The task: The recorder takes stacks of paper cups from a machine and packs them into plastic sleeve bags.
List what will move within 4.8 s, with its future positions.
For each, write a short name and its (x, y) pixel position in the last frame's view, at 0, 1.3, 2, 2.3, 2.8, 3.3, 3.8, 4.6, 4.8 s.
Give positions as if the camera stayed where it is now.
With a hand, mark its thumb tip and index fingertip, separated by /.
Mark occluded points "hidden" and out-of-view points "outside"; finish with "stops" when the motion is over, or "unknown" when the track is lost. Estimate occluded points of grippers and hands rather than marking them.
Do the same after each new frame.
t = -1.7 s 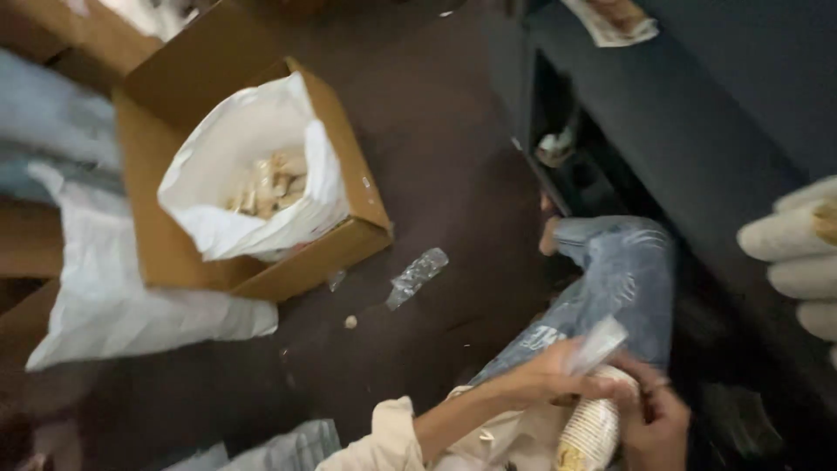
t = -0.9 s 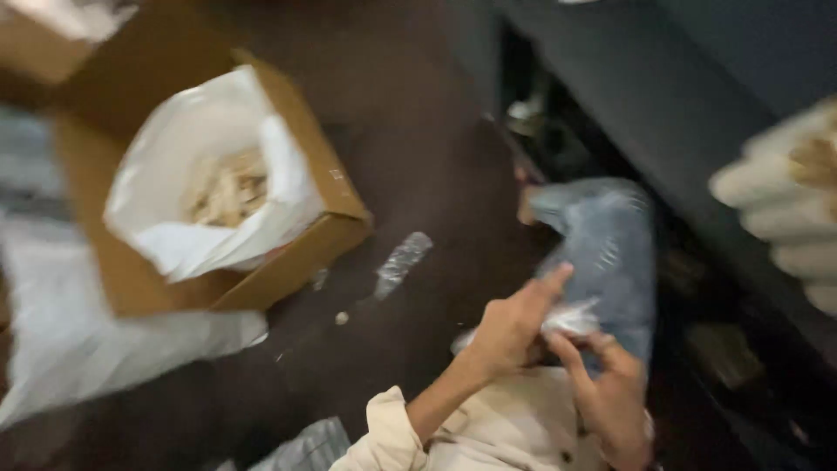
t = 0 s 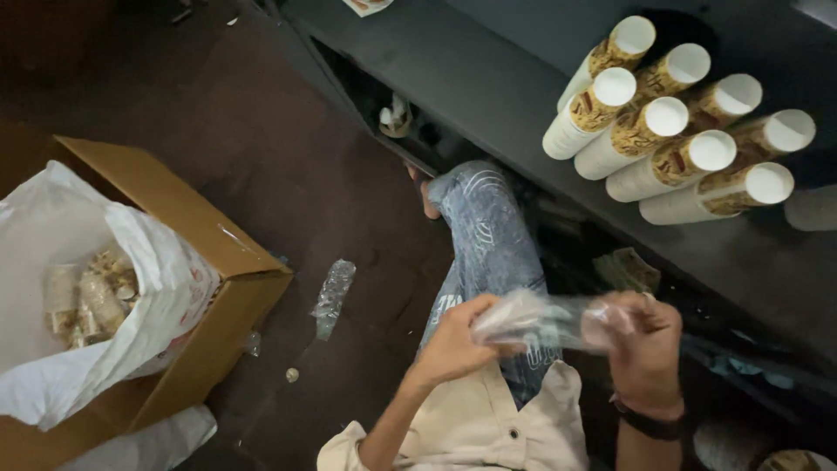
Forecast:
bundle of clear plastic sleeves: (497, 323) (538, 314) (560, 260) (521, 312) (445, 312) (292, 342) (488, 310) (475, 293) (482, 296)
stack of paper cups: (717, 196) (717, 196) (586, 318) (518, 412) (468, 383) (27, 306) hidden hidden hidden
clear plastic sleeve: (569, 323) (583, 369) (594, 330) (530, 405) (464, 378) (27, 306) hidden hidden hidden
clear plastic sleeve: hidden hidden hidden hidden hidden hidden (524, 325) (526, 347) (500, 357)
left hand: (517, 332)/(515, 316) (574, 345)/(576, 341) (595, 276)/(597, 278) (547, 335)/(545, 330) (457, 329)/(460, 320) (289, 299)/(283, 276) (506, 329)/(513, 315) (510, 312)/(509, 302) (528, 315)/(524, 306)
right hand: (612, 307)/(602, 308) (602, 376)/(595, 365) (627, 287)/(620, 286) (549, 356)/(525, 369) (511, 328)/(503, 308) (537, 303)/(530, 300) (535, 321)/(538, 335) (556, 323)/(540, 298) (554, 301)/(537, 292)

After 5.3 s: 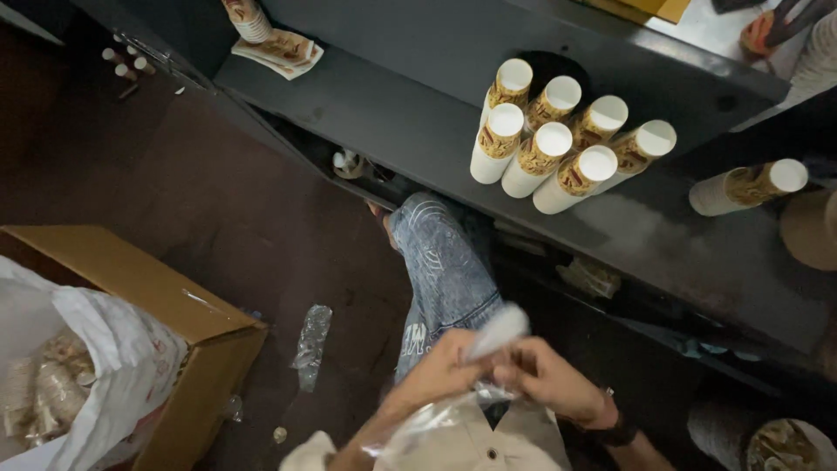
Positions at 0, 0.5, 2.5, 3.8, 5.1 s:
bundle of clear plastic sleeves: (484, 343) (512, 215) (315, 363) (519, 318) (514, 316)
stack of paper cups: (747, 187) (747, 187) (747, 187) (699, 191) (663, 174)
stack of paper cups: hidden hidden hidden (832, 145) (823, 162)
clear plastic sleeve: (438, 419) (556, 247) hidden hidden hidden
left hand: (494, 364)/(491, 359) (558, 213)/(563, 212) (288, 321)/(299, 310) (540, 284)/(553, 291) (533, 284)/(548, 289)
right hand: (498, 369)/(491, 369) (622, 197)/(619, 194) unknown

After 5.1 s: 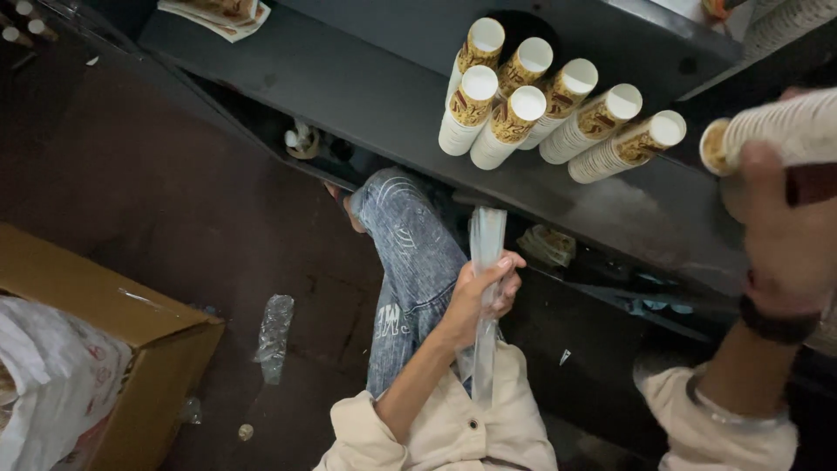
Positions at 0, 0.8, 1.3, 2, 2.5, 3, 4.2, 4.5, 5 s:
bundle of clear plastic sleeves: (487, 294) (490, 296) (489, 298) (492, 297) (500, 297) (509, 302) (493, 303) stops
stack of paper cups: (785, 133) (739, 153) (778, 161) (692, 210) (707, 211) (716, 246) (602, 209) (552, 148) (551, 148)
left hand: (506, 262)/(520, 266) (511, 262)/(522, 267) (511, 262)/(523, 267) (511, 261)/(525, 267) (466, 242)/(529, 243) (528, 274)/(526, 268) (521, 269)/(525, 272) (510, 264)/(517, 265) (516, 265)/(519, 266)
right hand: (734, 159)/(785, 118) (676, 182)/(739, 139) (733, 183)/(796, 150) (652, 225)/(697, 206) (692, 220)/(729, 210) (676, 246)/(714, 244) (570, 229)/(606, 216) (528, 189)/(559, 166) unknown

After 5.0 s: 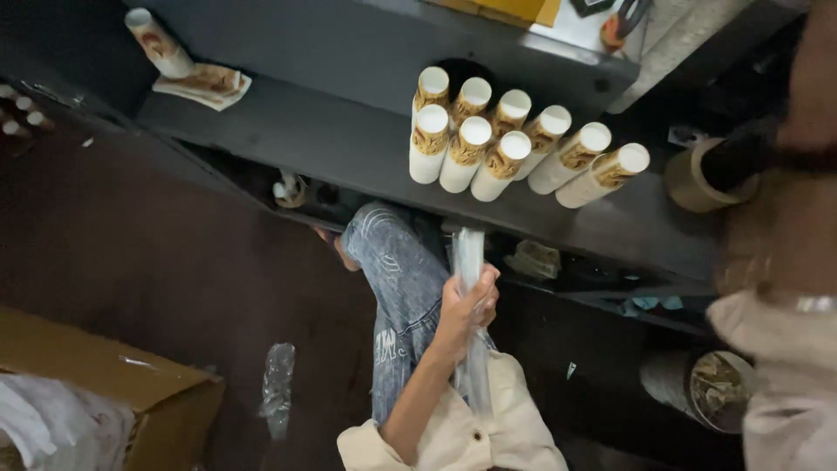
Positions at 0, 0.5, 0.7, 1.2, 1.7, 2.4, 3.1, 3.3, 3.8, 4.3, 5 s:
bundle of clear plastic sleeves: (472, 311) (473, 309) (471, 311) (469, 314) (470, 314) (450, 315) (445, 327) (481, 378) (511, 230) (476, 289) (377, 336)
stack of paper cups: (603, 175) (603, 175) (603, 175) (603, 175) (543, 186) (550, 183) (550, 183) (550, 183) (550, 183) (450, 400) (420, 389)
clear plastic sleeve: hidden hidden hidden hidden (507, 281) (507, 326) (460, 362) (448, 423) (569, 202) (458, 387) (411, 389)
left hand: (490, 274)/(494, 275) (489, 274)/(496, 275) (489, 275)/(496, 277) (481, 286)/(494, 275) (499, 296)/(498, 279) (472, 295)/(476, 289) (473, 319)/(473, 327) (471, 387)/(478, 380) (530, 185)/(528, 182) (497, 300)/(496, 299) (390, 355)/(394, 346)

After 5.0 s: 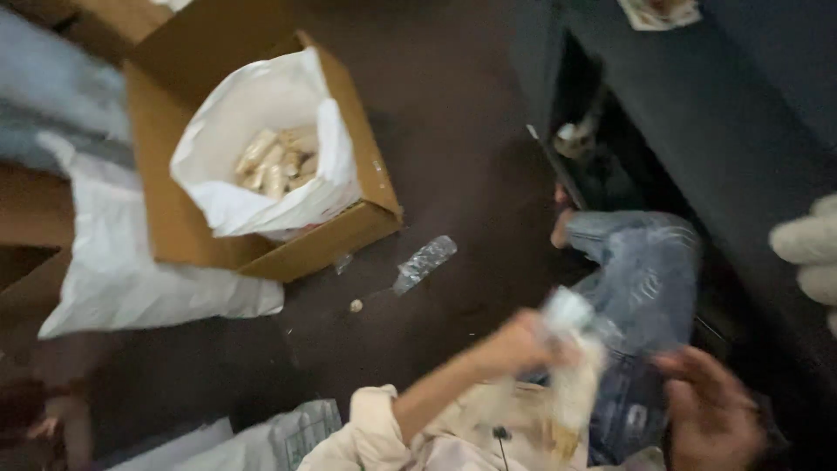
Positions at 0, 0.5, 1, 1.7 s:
bundle of clear plastic sleeves: (560, 321) (467, 294) (609, 349) (578, 346)
stack of paper cups: (573, 396) (279, 160) hidden hidden
clear plastic sleeve: (574, 390) (279, 160) hidden hidden
clear plastic sleeve: hidden hidden (644, 388) (616, 391)
left hand: (559, 345)/(561, 341) (485, 281)/(496, 247) (626, 381)/(627, 393) (604, 389)/(610, 377)
right hand: (679, 385)/(690, 360) (645, 374)/(639, 363) (677, 389)/(665, 403) (685, 383)/(666, 372)

